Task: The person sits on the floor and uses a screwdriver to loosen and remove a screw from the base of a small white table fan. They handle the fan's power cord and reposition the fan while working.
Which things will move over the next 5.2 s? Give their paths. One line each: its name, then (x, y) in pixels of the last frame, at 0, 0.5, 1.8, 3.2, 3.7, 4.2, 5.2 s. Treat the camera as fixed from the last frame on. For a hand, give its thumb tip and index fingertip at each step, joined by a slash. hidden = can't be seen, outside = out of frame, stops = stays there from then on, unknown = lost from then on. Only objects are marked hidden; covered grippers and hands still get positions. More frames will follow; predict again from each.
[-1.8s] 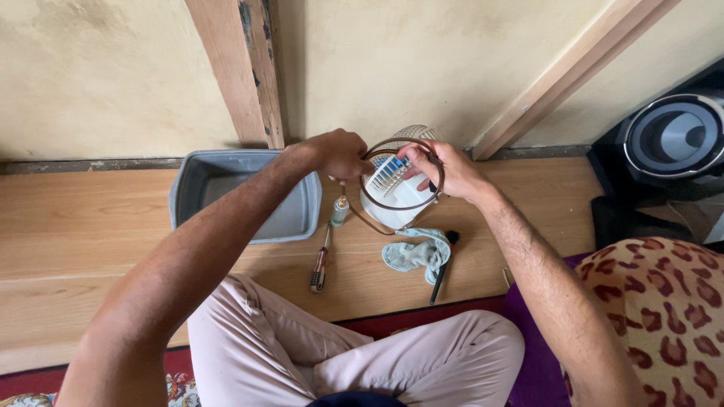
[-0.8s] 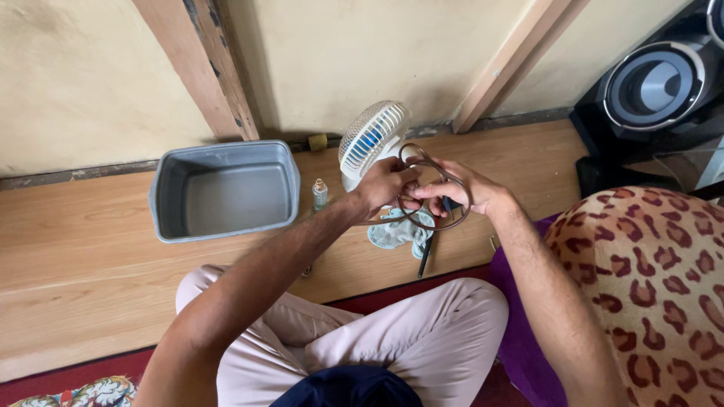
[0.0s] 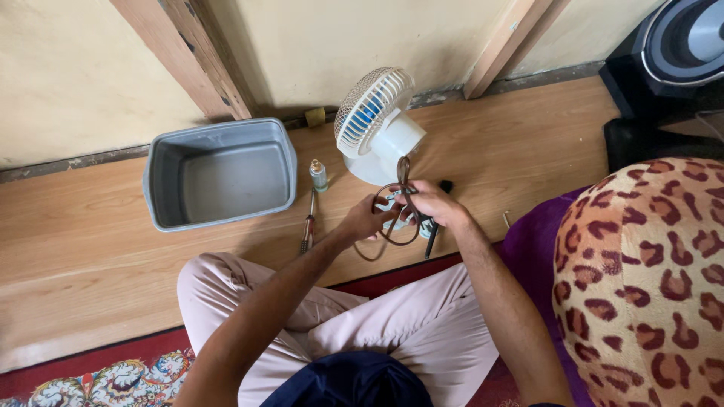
brown power cord with plug: (397, 213) (472, 134) (521, 90) (491, 116) (504, 105) (489, 103) (484, 111)
left hand: (395, 213)/(383, 204) (423, 226)/(422, 222) (503, 78)/(501, 79) (487, 92)/(490, 87) (483, 115)/(498, 73) (448, 181)/(460, 167) (454, 199)/(473, 182)
right hand: (397, 197)/(391, 190) (482, 118)/(478, 115) (540, 96)/(533, 88) (501, 120)/(496, 120) (512, 101)/(511, 99) (498, 115)/(515, 74) (494, 114)/(518, 74)

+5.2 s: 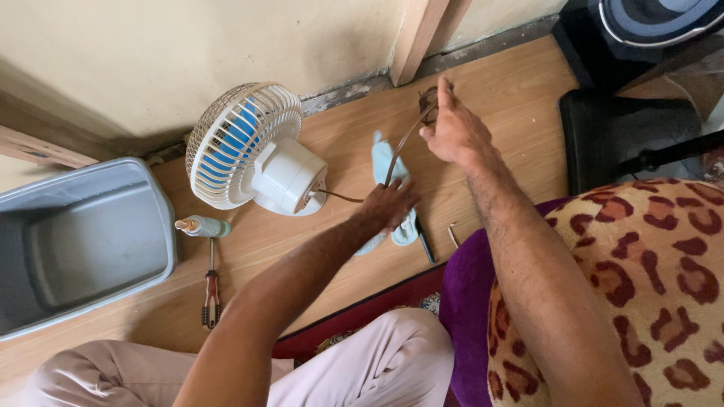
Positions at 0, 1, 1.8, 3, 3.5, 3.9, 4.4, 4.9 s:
brown power cord with plug: (414, 124) (404, 112) (401, 107) (392, 122) stops
left hand: (396, 222)/(417, 200) (355, 162)/(355, 147) (356, 167)/(354, 150) (277, 177)/(320, 171) (289, 211)/(290, 144) (277, 219)/(273, 150) (280, 213)/(274, 148) (235, 232)/(231, 199)
right hand: (423, 132)/(449, 75) (429, 136)/(441, 138) (416, 154)/(414, 138) (351, 187)/(340, 162) (327, 194)/(310, 154) (320, 200)/(287, 160) (316, 209)/(280, 160) (292, 221)/(284, 202)

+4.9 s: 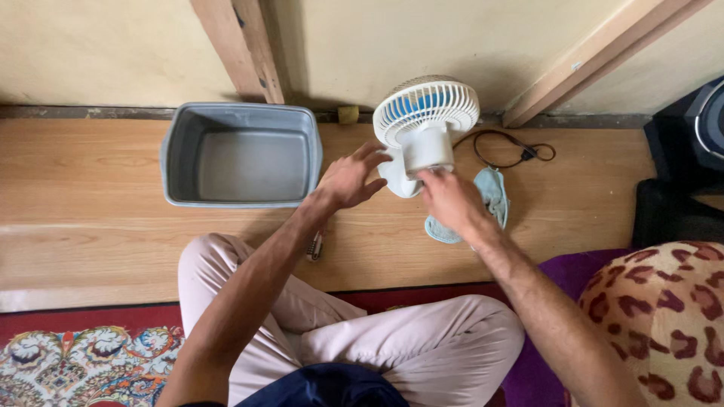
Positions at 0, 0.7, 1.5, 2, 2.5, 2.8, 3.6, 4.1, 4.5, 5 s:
red and black screwdriver handle: (315, 245) (324, 237) (331, 243) (354, 254) (346, 272) (349, 255) (357, 271) (371, 280) (387, 274) (393, 276)
metal screwdriver shaft: hidden (336, 198) (341, 202) (335, 214) (349, 211) (329, 202) (296, 184) (342, 240) (344, 245) (364, 248)
left hand: (384, 184)/(390, 158) (324, 222)/(324, 215) (330, 220)/(328, 214) (335, 225)/(337, 225) (345, 223)/(350, 226) (326, 212)/(333, 214) (279, 194)/(298, 200) (333, 252)/(350, 249) (339, 264)/(348, 250) (358, 263)/(359, 249)
right hand: (427, 190)/(421, 175) (332, 224)/(328, 208) (337, 222)/(334, 214) (343, 245)/(345, 224) (350, 238)/(352, 230) (342, 244)/(342, 235) (353, 258)/(348, 231) (369, 267)/(363, 232) (373, 274)/(367, 242) (377, 279)/(370, 250)

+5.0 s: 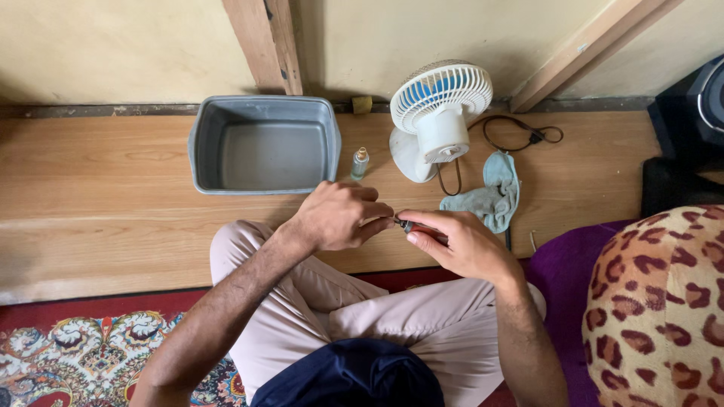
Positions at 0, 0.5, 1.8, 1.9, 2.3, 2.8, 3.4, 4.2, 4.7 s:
small white table fan: (439, 120) (439, 120) (439, 120) (439, 120) (439, 120) (437, 112) (434, 110) (422, 102) (417, 97)
red and black screwdriver handle: (425, 233) (452, 225) (489, 184) (495, 168) (495, 140) (491, 150) (483, 151) (482, 151) (470, 156)
metal screwdriver shaft: (390, 218) (422, 212) hidden hidden (470, 119) (485, 102) (478, 108) (462, 116) (448, 130)
left hand: (390, 226)/(389, 216) (418, 219)/(416, 206) (461, 185)/(463, 169) (464, 168)/(470, 149) (469, 131)/(478, 103) (453, 139)/(425, 117) (450, 126)/(405, 125) (422, 110)/(387, 104) (408, 97)/(394, 101)
right hand: (409, 239)/(400, 215) (436, 229)/(429, 208) (475, 189)/(469, 179) (477, 171)/(471, 164) (479, 138)/(476, 132) (486, 134)/(483, 133) (478, 137)/(477, 133) (469, 146)/(468, 142) (464, 159)/(465, 145)

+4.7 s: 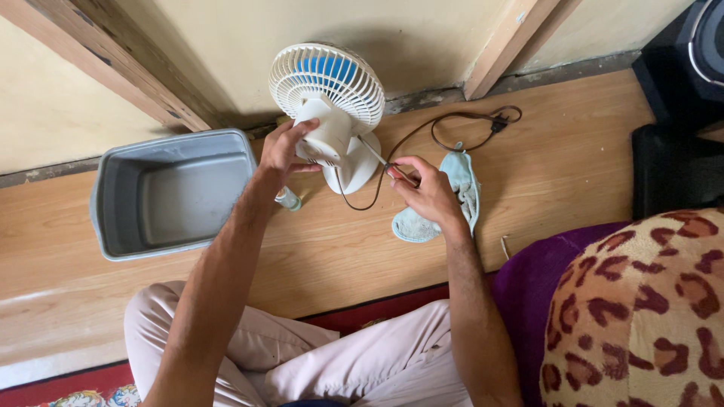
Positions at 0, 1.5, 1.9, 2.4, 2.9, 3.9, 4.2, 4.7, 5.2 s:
small white table fan: (330, 115) (335, 122) (332, 121) (338, 121) (338, 121) (371, 138) stops
red and black screwdriver handle: (404, 177) (396, 184) (390, 187) (387, 187) (386, 189) (405, 183) (392, 183) (386, 192) (400, 176)
metal screwdriver shaft: (372, 150) (366, 165) (360, 169) (357, 168) (356, 170) (371, 140) (365, 126) (363, 138) (377, 128)
left hand: (313, 122)/(310, 122) (337, 154)/(304, 114) (317, 146)/(297, 108) (317, 147)/(299, 108) (323, 147)/(301, 109) (372, 185)/(349, 134) (363, 172)/(347, 136) (368, 151)/(372, 146) (385, 139)/(382, 141)
right hand: (395, 184)/(397, 164) (388, 187)/(389, 172) (383, 191)/(383, 178) (380, 191)/(381, 176) (377, 193)/(380, 177) (399, 180)/(394, 152) (385, 174)/(378, 146) (374, 176)/(374, 161) (392, 160)/(391, 147)

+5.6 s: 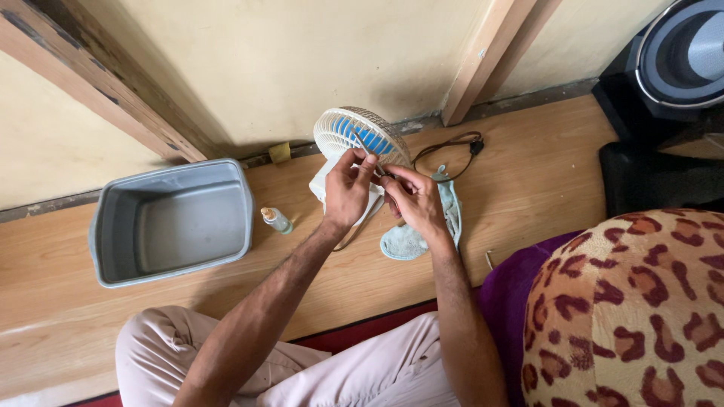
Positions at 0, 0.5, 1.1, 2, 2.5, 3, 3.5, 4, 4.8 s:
red and black screwdriver handle: (391, 194) (405, 198) (401, 195) (392, 199) (390, 205) (386, 214) (385, 232) (373, 227) (275, 219)
metal screwdriver shaft: (365, 151) (355, 164) (364, 187) (358, 187) (359, 197) (356, 204) (354, 214) (338, 191) (294, 167)
left hand: (373, 159)/(375, 162) (351, 164)/(357, 165) (351, 191)/(353, 187) (350, 192)/(354, 187) (351, 201)/(357, 193) (352, 210)/(353, 205) (356, 226)/(358, 215) (343, 210)/(331, 162) (267, 218)/(289, 224)
right hand: (384, 181)/(380, 167) (395, 176)/(391, 163) (383, 197)/(380, 180) (374, 204)/(375, 187) (374, 208)/(371, 197) (370, 215)/(365, 210) (367, 225)/(360, 224) (361, 215)/(354, 211) (308, 182)/(319, 152)

